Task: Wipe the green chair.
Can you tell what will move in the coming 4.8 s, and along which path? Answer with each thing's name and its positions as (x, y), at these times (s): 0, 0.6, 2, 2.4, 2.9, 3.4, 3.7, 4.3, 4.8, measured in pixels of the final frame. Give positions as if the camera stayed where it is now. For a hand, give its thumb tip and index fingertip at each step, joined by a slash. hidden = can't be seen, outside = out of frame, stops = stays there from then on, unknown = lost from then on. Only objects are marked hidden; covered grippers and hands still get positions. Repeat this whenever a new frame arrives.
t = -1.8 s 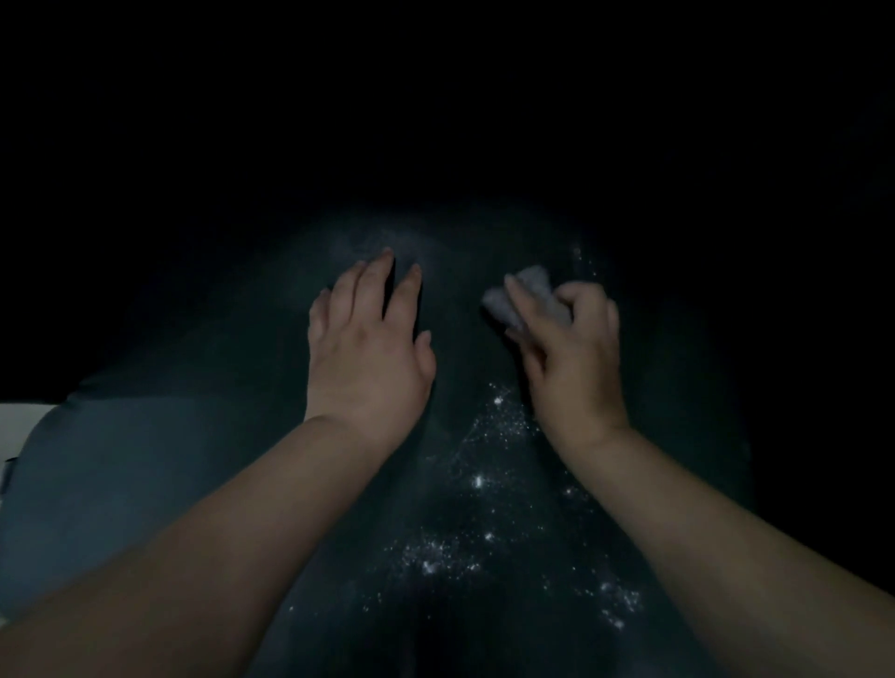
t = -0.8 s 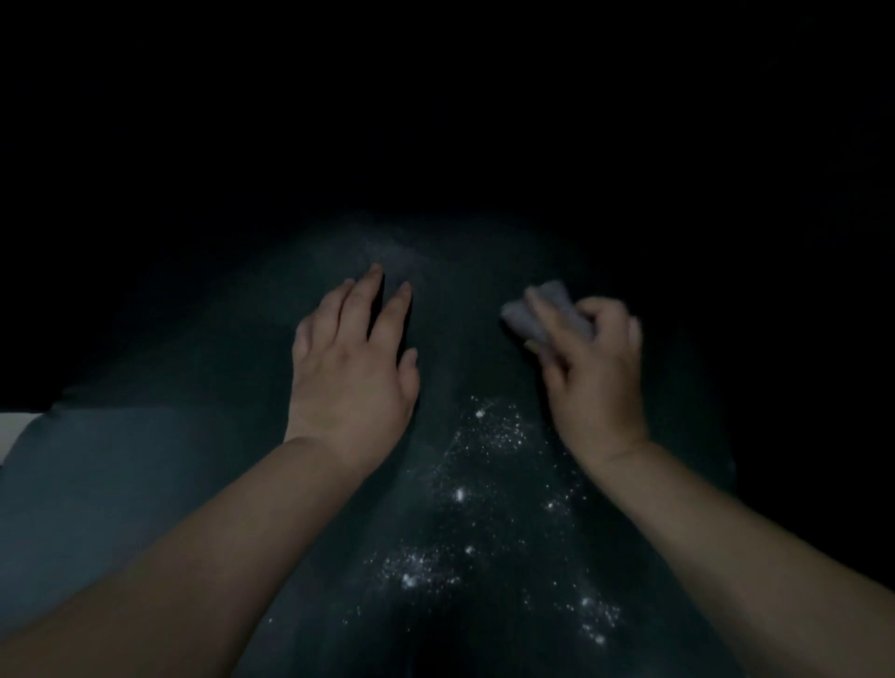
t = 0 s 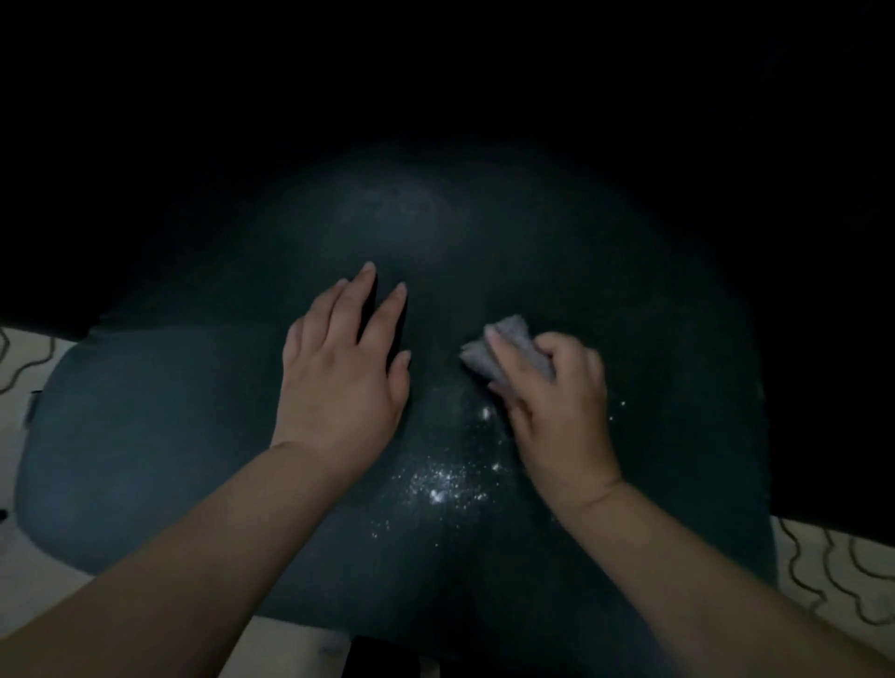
gray cleaning cloth: (501, 351) (507, 332) (408, 490) (390, 490) (316, 487) (282, 470) (238, 507) (215, 458) (449, 478)
left hand: (399, 354)/(387, 290) (336, 413)/(323, 347) (223, 499)/(199, 431) (219, 510)/(193, 446) (204, 518)/(173, 455) (178, 535)/(143, 473) (153, 546)/(110, 483) (157, 550)/(114, 485) (321, 515)/(305, 446)
right hand: (507, 390)/(492, 326) (504, 358)/(502, 302) (410, 517)/(401, 464) (386, 519)/(384, 466) (325, 508)/(299, 465) (289, 498)/(272, 449) (255, 524)/(210, 488) (236, 483)/(195, 439) (446, 500)/(443, 453)

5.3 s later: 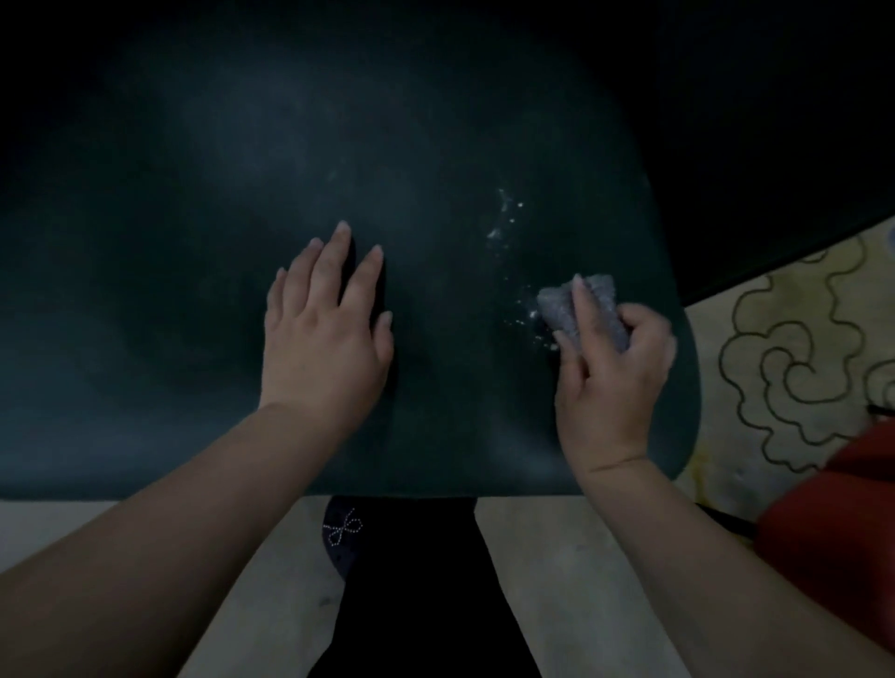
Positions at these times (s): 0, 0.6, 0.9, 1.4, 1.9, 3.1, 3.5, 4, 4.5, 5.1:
gray cleaning cloth: (580, 310) (549, 295) (574, 264) (559, 268) (495, 310) (471, 264) (469, 186) (432, 186) (361, 263) (424, 260)
left hand: (379, 316)/(365, 252) (406, 299)/(400, 237) (405, 296)/(398, 236) (403, 299)/(394, 237) (370, 304)/(360, 241) (378, 299)/(361, 232) (375, 297)/(358, 230) (308, 291)/(283, 223) (283, 319)/(254, 247) (314, 322)/(293, 253)
right hand: (568, 336)/(589, 279) (538, 322)/(551, 264) (559, 285)/(584, 230) (541, 294)/(562, 229) (487, 341)/(488, 279) (473, 293)/(460, 235) (454, 220)/(457, 154) (424, 214)/(421, 155) (364, 291)/(363, 228) (422, 291)/(417, 233)

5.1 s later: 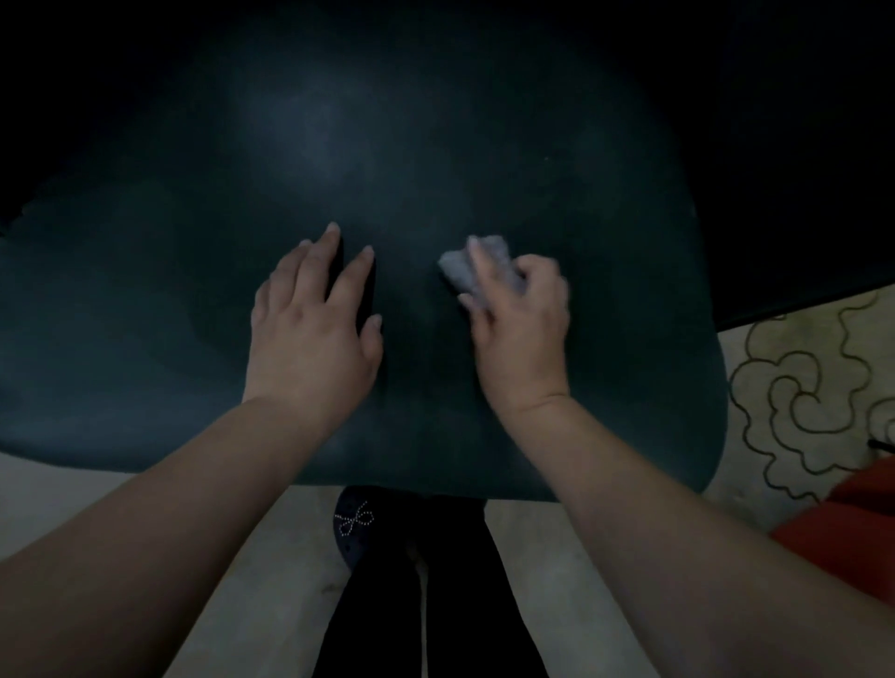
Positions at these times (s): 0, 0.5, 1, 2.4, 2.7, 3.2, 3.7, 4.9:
gray cleaning cloth: (478, 268) (532, 247) (691, 236) (571, 114) (456, 171) (408, 224) (420, 296) (295, 207)
left hand: (370, 319)/(356, 252) (430, 295)/(426, 227) (491, 249)/(490, 185) (413, 186)/(396, 124) (381, 197)/(358, 135) (314, 241)/(287, 182) (309, 332)/(285, 269) (166, 382)/(125, 322)
right hand: (473, 298)/(476, 242) (522, 269)/(534, 212) (688, 240)/(706, 226) (551, 138)/(557, 88) (478, 198)/(462, 140) (437, 237)/(414, 178) (436, 321)/(416, 259) (311, 236)/(304, 157)

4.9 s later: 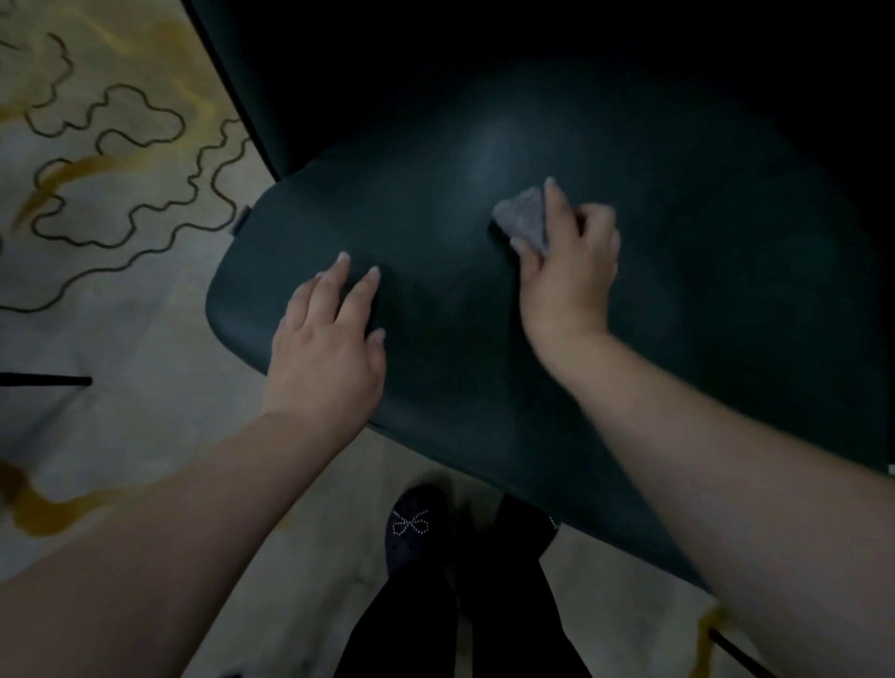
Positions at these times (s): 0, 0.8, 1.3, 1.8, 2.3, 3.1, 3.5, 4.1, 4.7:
gray cleaning cloth: (524, 219) (708, 240) hidden hidden hidden outside outside outside outside
left hand: (374, 329)/(363, 270) (402, 306)/(379, 175) unknown
right hand: (526, 247)/(552, 181) (689, 248)/(725, 157) unknown

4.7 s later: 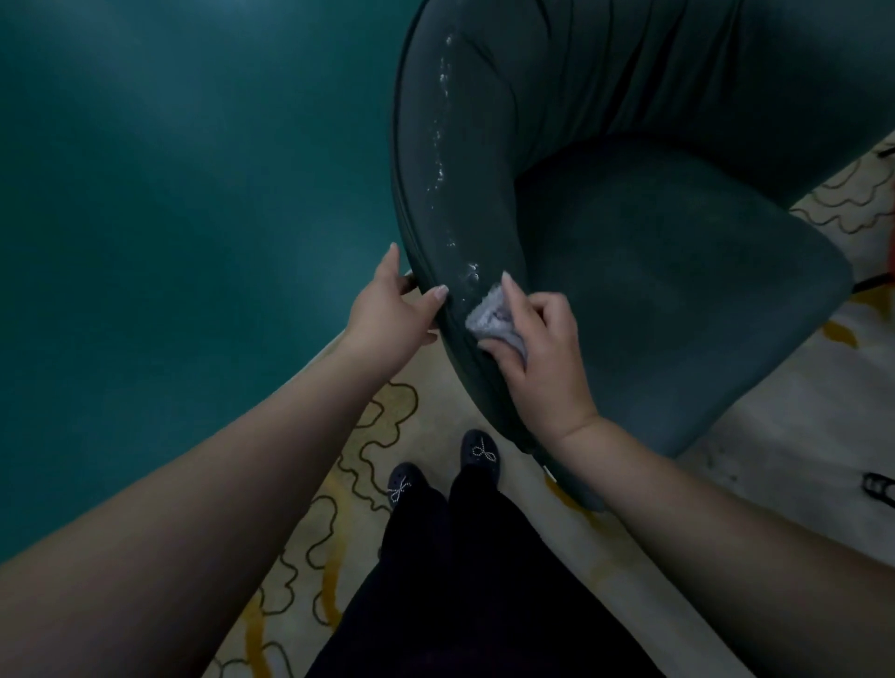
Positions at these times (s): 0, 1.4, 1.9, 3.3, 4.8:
gray cleaning cloth: (495, 319) (466, 287) (470, 295) (435, 189) outside
left hand: (441, 287)/(399, 235) (420, 246)/(392, 209) (413, 228)/(398, 199) (388, 128)/(403, 100) (403, 55)/(423, 20)
right hand: (487, 341)/(513, 276) (464, 308)/(459, 258) (466, 312)/(457, 261) (432, 214)/(420, 156) (445, 14)/outside

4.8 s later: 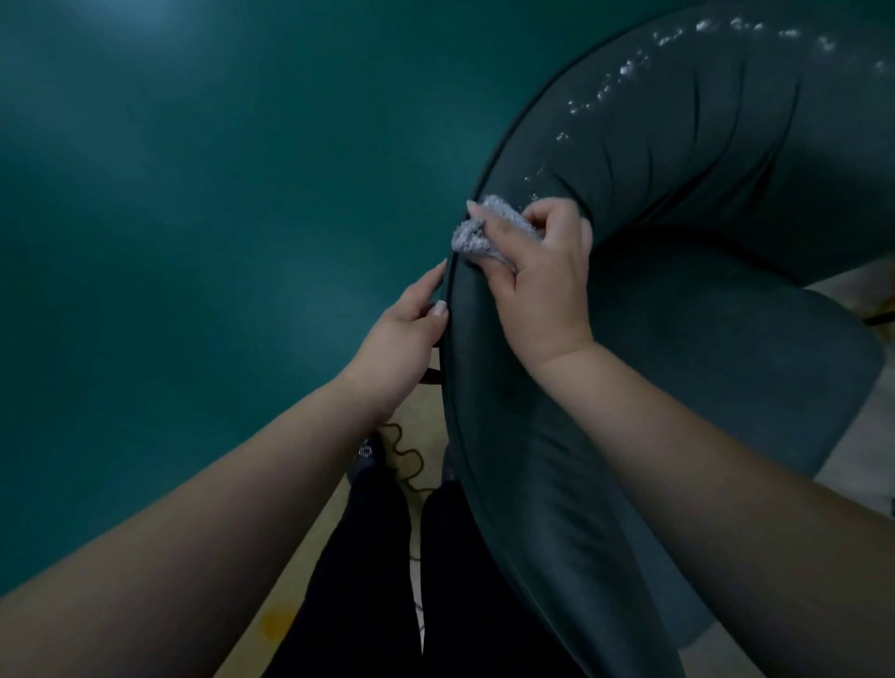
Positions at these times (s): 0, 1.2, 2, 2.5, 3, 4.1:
gray cleaning cloth: (489, 232) (541, 140) (549, 115) (598, 65) (617, 63) (683, 24)
left hand: (443, 303)/(459, 257) (479, 237)/(493, 155) (507, 214)/(522, 120) (516, 188)/(549, 92) (534, 145)/(589, 57) (609, 80)/(665, 16)
right hand: (486, 253)/(475, 206) (531, 158)/(531, 112) (543, 126)/(537, 87) (583, 78)/(591, 59) (600, 79)/(614, 58) (666, 32)/(677, 16)

